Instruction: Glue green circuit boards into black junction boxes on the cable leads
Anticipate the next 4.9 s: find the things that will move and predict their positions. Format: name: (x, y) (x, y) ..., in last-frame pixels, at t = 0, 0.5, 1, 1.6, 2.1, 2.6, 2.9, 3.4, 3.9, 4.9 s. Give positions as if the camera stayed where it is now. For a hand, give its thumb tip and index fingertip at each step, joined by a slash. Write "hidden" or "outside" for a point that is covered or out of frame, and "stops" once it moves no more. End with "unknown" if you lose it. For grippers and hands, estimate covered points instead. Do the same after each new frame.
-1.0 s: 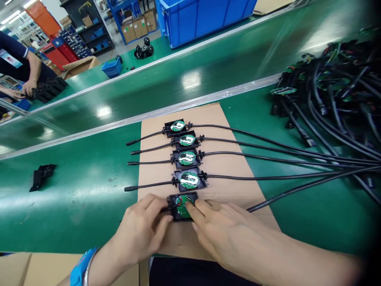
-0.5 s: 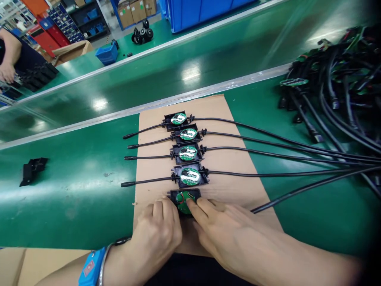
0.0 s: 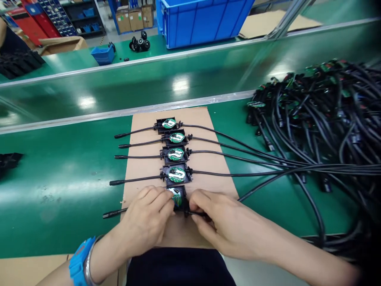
left hand: (169, 212)/(176, 205) (166, 213)/(184, 203) (162, 214)/(185, 196) (152, 197)/(158, 200) (156, 176)/(157, 177) (162, 175)/(165, 178) (159, 173)/(164, 173) (153, 177)/(158, 178) (157, 188)/(169, 171) (175, 184)/(187, 180)
right hand: (200, 216)/(193, 213) (200, 203)/(197, 210) (197, 197)/(188, 200) (159, 218)/(159, 204) (206, 173)/(195, 168) (203, 181)/(198, 186) (195, 187)/(185, 181) (188, 189)/(182, 184) (194, 187)/(183, 178) (199, 186)/(195, 183)

